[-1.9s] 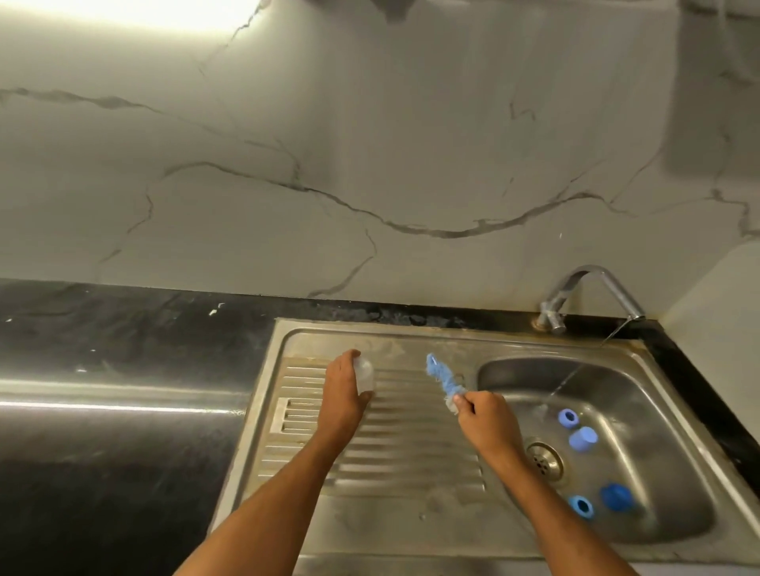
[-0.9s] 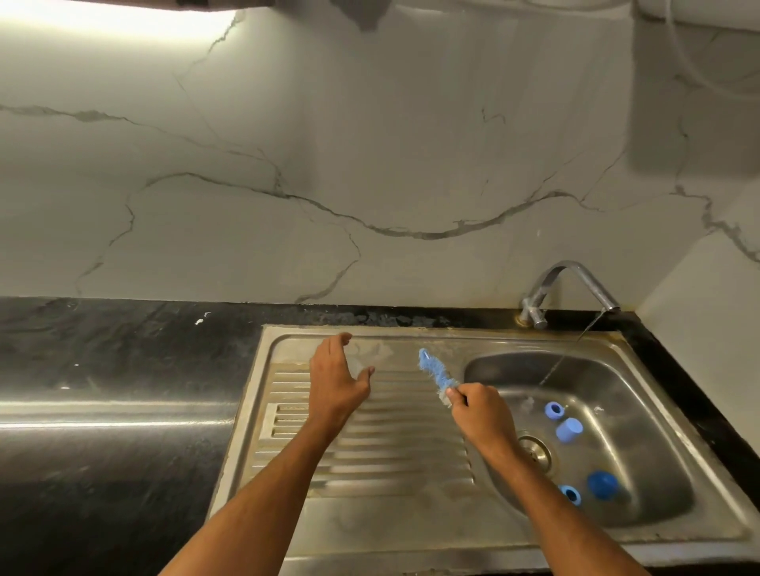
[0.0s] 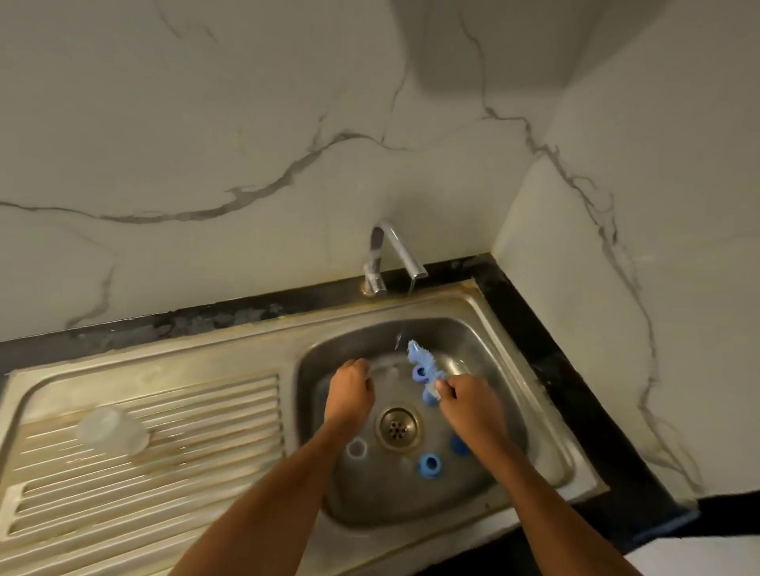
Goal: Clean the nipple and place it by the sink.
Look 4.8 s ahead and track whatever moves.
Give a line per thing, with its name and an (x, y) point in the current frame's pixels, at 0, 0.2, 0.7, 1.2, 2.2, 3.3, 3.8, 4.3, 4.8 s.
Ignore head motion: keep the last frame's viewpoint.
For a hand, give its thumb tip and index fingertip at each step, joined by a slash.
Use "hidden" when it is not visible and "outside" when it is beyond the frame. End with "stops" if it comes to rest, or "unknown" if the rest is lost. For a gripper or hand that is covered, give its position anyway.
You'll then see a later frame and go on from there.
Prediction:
blue bottle brush: (427, 367) (430, 354) (429, 343) (425, 334) (413, 348) (442, 355) (443, 331) (432, 338) (434, 344)
clear silicone nipple: hidden hidden hidden (386, 358) (384, 334) (421, 340) (420, 310) (411, 319) (415, 327)
left hand: (362, 383)/(369, 381) (381, 373)/(384, 373) (400, 371)/(404, 369) (380, 365)/(384, 361) (383, 336)/(391, 328) (419, 339)/(424, 337) (414, 317)/(425, 312) (402, 321)/(413, 317) (415, 321)/(422, 324)
right hand: (440, 381)/(445, 404) (443, 368)/(450, 388) (441, 356)/(446, 374) (437, 349)/(443, 368) (437, 357)/(433, 373) (461, 367)/(471, 385) (460, 340)/(462, 361) (450, 348)/(447, 369) (445, 357)/(449, 377)

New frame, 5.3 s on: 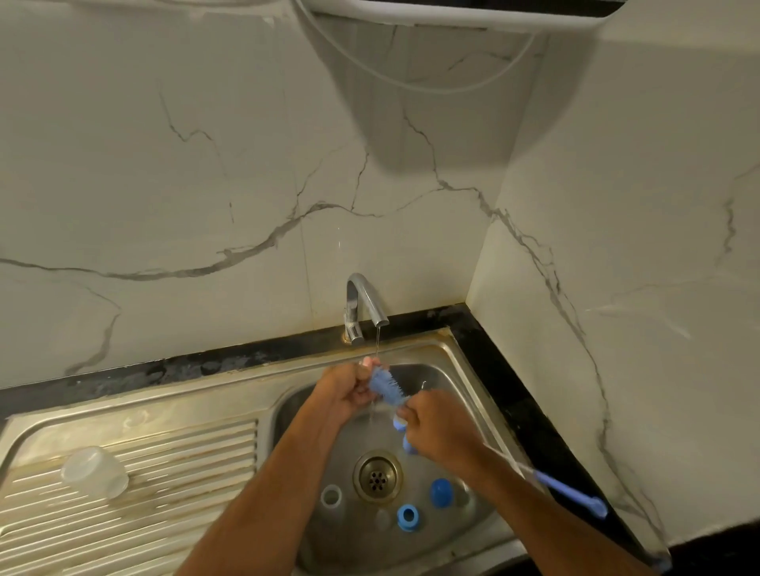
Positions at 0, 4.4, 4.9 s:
blue bottle brush: (388, 388) (378, 378) (418, 372)
right hand: (399, 419)/(407, 429) (384, 407)/(385, 419) (425, 395)/(424, 414)

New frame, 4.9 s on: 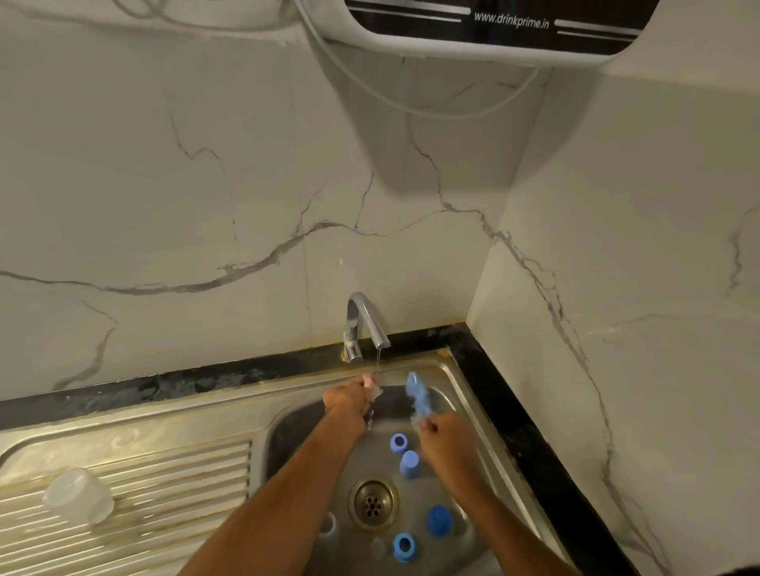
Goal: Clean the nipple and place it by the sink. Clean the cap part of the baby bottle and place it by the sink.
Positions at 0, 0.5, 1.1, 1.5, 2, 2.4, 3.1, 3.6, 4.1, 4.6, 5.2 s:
blue bottle brush: (419, 397) (431, 403) (422, 403) (424, 407) (421, 406) (417, 408) (300, 436) (238, 466) (241, 468) (256, 465) (316, 453)
clear silicone nipple: hidden (379, 379) (378, 373) (377, 374) (378, 372) (379, 383) (251, 435) (164, 482) hidden hidden (152, 500)
right hand: (426, 421)/(425, 441) (439, 428)/(439, 451) (429, 427)/(430, 450) (431, 431)/(433, 454) (430, 431)/(433, 454) (426, 434)/(428, 455) (314, 455)/(327, 477) (258, 484)/(269, 506) (255, 488)/(261, 518) (269, 486)/(279, 518) (329, 474)/(336, 501)

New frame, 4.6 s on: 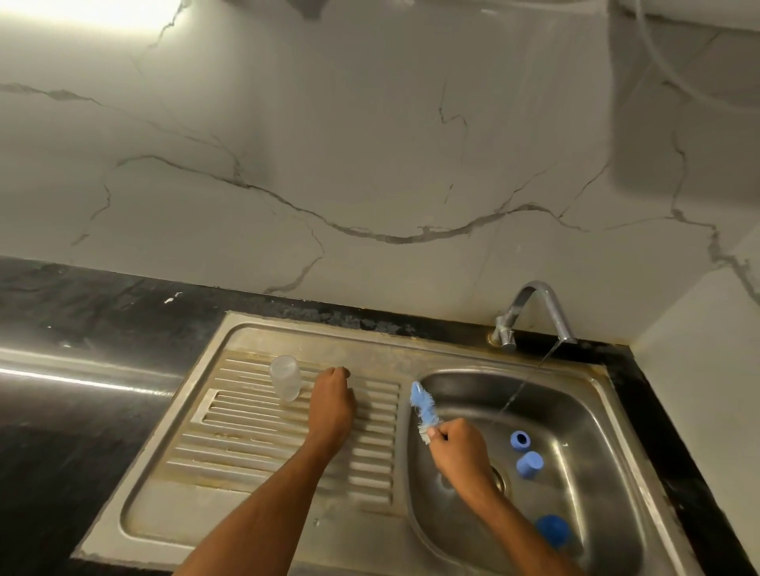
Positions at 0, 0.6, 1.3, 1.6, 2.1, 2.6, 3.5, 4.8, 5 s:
blue bottle brush: (424, 406) (479, 418) (585, 440) (600, 441) (604, 450) (557, 401) (550, 410) (546, 385) (546, 387)
periwinkle bottle screw cap ring: (520, 441) (520, 441) (520, 441) (520, 441) (510, 429) (498, 415) (525, 392) (521, 378) (519, 381)
left hand: (347, 386)/(346, 370) (358, 398)/(365, 386) (492, 422)/(497, 416) (524, 439)/(530, 434) (533, 445)/(534, 436) (510, 421)/(508, 413) (528, 399)/(537, 393) (516, 375)/(523, 377) (518, 371)/(522, 375)
right hand: (431, 428)/(438, 458) (485, 440)/(495, 467) (593, 461)/(593, 484) (602, 462)/(601, 486) (607, 475)/(614, 495) (558, 424)/(573, 447) (551, 444)/(548, 441) (549, 417)/(546, 421) (547, 415)/(548, 430)

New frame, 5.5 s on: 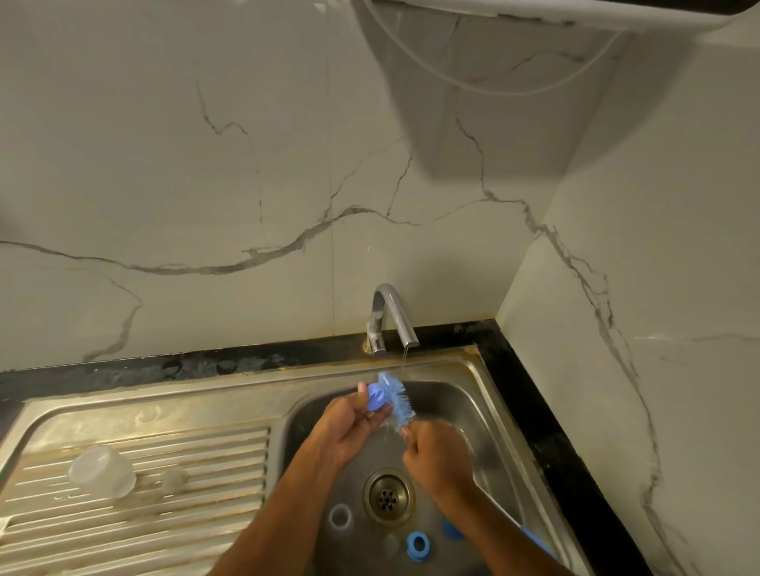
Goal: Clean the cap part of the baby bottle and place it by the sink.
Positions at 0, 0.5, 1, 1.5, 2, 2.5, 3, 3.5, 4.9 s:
periwinkle bottle screw cap ring: (376, 395) (377, 394) (375, 388) (379, 389) (377, 392) (375, 392) (371, 393) (383, 385) (389, 379)
left hand: (369, 394)/(380, 393) (368, 397)/(375, 390) (368, 391)/(379, 384) (367, 389)/(376, 386) (359, 386)/(378, 383) (373, 398)/(382, 390) (370, 393)/(381, 388) (381, 387)/(395, 389) (389, 391)/(395, 382)

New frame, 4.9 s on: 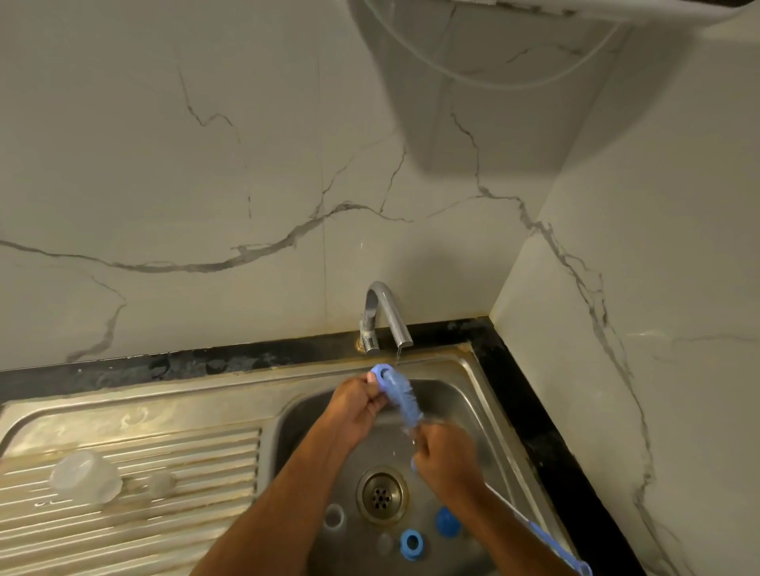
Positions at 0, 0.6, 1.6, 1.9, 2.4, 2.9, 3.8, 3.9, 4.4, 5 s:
blue bottle brush: (404, 398) (387, 400) (371, 419) (388, 406) (380, 410) (375, 420) (379, 408) (381, 409) (377, 395) (386, 392)
periwinkle bottle screw cap ring: (381, 376) (356, 394) (350, 385) (360, 389) (358, 401) (364, 398) (368, 385) (366, 391) (370, 373) (372, 382)
left hand: (382, 389)/(387, 380) (370, 407)/(356, 392) (350, 392)/(360, 382) (358, 390)/(369, 386) (348, 394)/(363, 389) (354, 394)/(365, 385) (356, 390)/(366, 391) (356, 397)/(364, 393) (363, 379)/(373, 376) (365, 387)/(373, 380)
right hand: (407, 440)/(408, 446) (396, 424)/(402, 444) (383, 447)/(389, 460) (410, 450)/(418, 435) (401, 442)/(407, 434) (384, 429)/(392, 446) (384, 418)/(390, 437) (392, 429)/(398, 433) (391, 408)/(382, 421) (403, 397)/(390, 412)

